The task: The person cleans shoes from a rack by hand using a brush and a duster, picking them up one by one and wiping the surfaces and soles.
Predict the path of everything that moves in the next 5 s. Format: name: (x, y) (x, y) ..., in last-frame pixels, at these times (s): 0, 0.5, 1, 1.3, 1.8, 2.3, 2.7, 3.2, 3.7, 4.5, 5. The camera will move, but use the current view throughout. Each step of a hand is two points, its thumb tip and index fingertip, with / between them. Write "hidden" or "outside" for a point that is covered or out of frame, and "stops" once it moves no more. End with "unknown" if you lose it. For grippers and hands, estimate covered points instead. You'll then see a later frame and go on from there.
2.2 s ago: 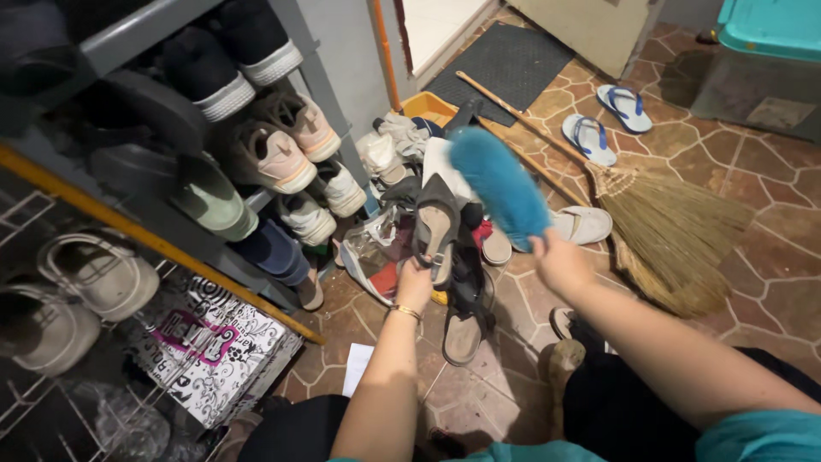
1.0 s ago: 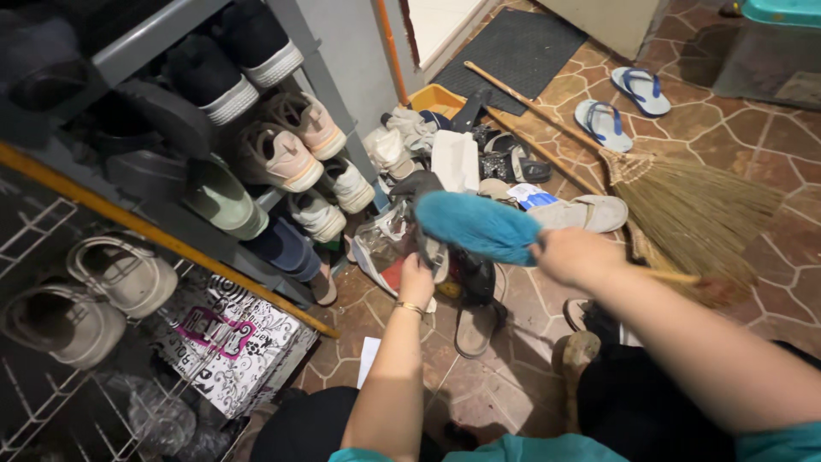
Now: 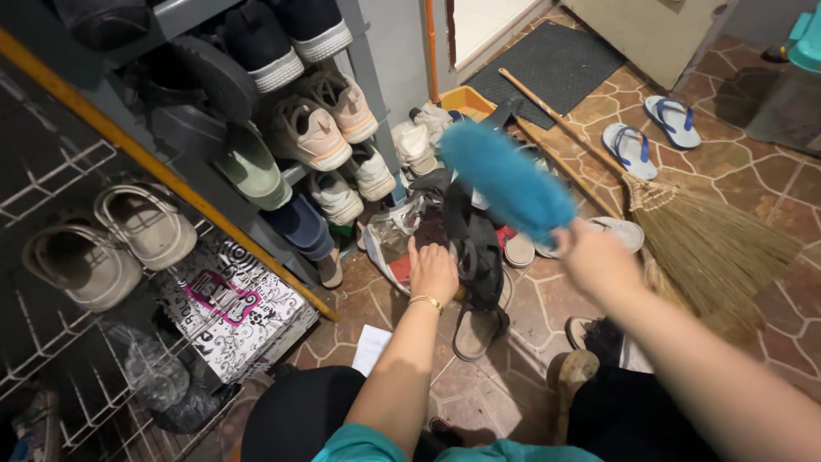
blue fluffy duster: (508, 181) (540, 196) (555, 175) (546, 215) (545, 188) (487, 217) (491, 245) (522, 251) (603, 138) (520, 222) (565, 162)
grey pointed slingback shoe: (459, 225) (474, 225) (461, 210) (468, 216) (455, 214) (434, 249) (402, 220) (460, 196) (479, 211) (453, 194) (467, 214)
left hand: (452, 257)/(445, 256) (460, 264)/(452, 264) (450, 249)/(449, 254) (452, 250)/(455, 255) (439, 249)/(445, 248) (421, 247)/(432, 238) (395, 239)/(404, 231) (436, 241)/(437, 236) (444, 248)/(439, 242) (435, 244)/(433, 244) (435, 247)/(435, 246)
right hand: (560, 234)/(573, 239) (564, 241)/(579, 248) (572, 237)/(579, 248) (566, 246)/(575, 260) (570, 237)/(578, 247) (541, 266)/(558, 261) (542, 275)/(561, 273) (562, 258)/(576, 251) (650, 184)/(642, 202) (571, 249)/(581, 243) (622, 217)/(633, 223)

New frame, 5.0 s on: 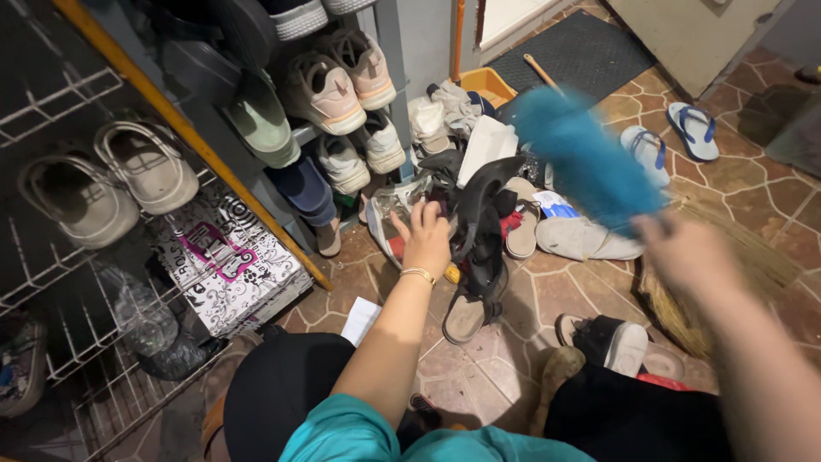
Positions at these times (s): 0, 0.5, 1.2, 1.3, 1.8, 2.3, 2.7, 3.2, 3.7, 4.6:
blue fluffy duster: (590, 160) (547, 178) (582, 244) (583, 226) (565, 250) (512, 230) (471, 167) (420, 239) (429, 262) (429, 281)
grey pointed slingback shoe: (480, 203) (471, 207) (505, 186) (515, 191) (490, 177) (351, 149) (292, 193) (206, 228) (147, 314) (214, 245)
left hand: (443, 232)/(443, 231) (439, 235)/(441, 225) (451, 225)/(451, 215) (455, 228)/(455, 217) (447, 223)/(443, 214) (350, 210)/(353, 212) (303, 235)/(318, 235) (236, 277)/(259, 276) (178, 348)/(201, 338) (231, 261)/(237, 255)
right hand: (641, 224)/(651, 232) (599, 233)/(617, 242) (605, 271)/(621, 272) (605, 250)/(631, 263) (595, 267)/(609, 275) (557, 243)/(581, 257) (524, 198)/(544, 190) (466, 246)/(481, 228) (466, 261)/(478, 252) (470, 279)/(479, 273)

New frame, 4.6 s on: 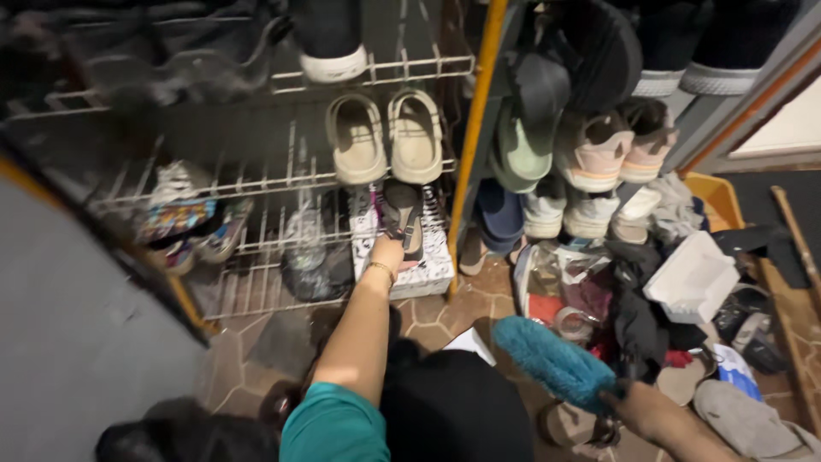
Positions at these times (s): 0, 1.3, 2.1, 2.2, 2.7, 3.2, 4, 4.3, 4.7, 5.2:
blue fluffy duster: (554, 363) (586, 362) outside outside outside outside outside outside outside outside
grey pointed slingback shoe: (403, 216) (433, 220) stops
black pointed flat shoe: (665, 413) (665, 413) (665, 413) (665, 413) (665, 413) (689, 416) outside outside outside outside
left hand: (402, 234)/(407, 231) (437, 250)/(435, 258) (578, 354)/(584, 343) (593, 380)/(596, 368) (610, 447)/(612, 421) (627, 412)/(622, 401) outside outside (675, 430)/(676, 420) (714, 384)/(721, 370)
right hand: (604, 395)/(615, 394) (630, 387)/(648, 397) outside outside outside outside outside outside outside outside

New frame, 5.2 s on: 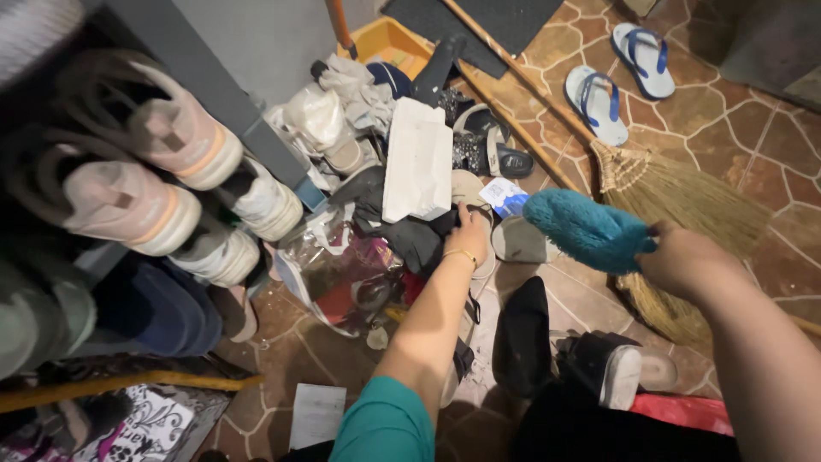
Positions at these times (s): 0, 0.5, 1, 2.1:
blue fluffy duster: (589, 230) (583, 232) (620, 229) (560, 234)
black pointed flat shoe: (444, 221) (442, 217) (498, 252) (473, 315)
left hand: (480, 236)/(477, 217) (454, 242)/(436, 221) (456, 329)/(464, 316) (455, 328)/(445, 314)
right hand: (638, 260)/(655, 228) (635, 257)/(650, 232) (669, 266)/(688, 256) (603, 242)/(631, 256)

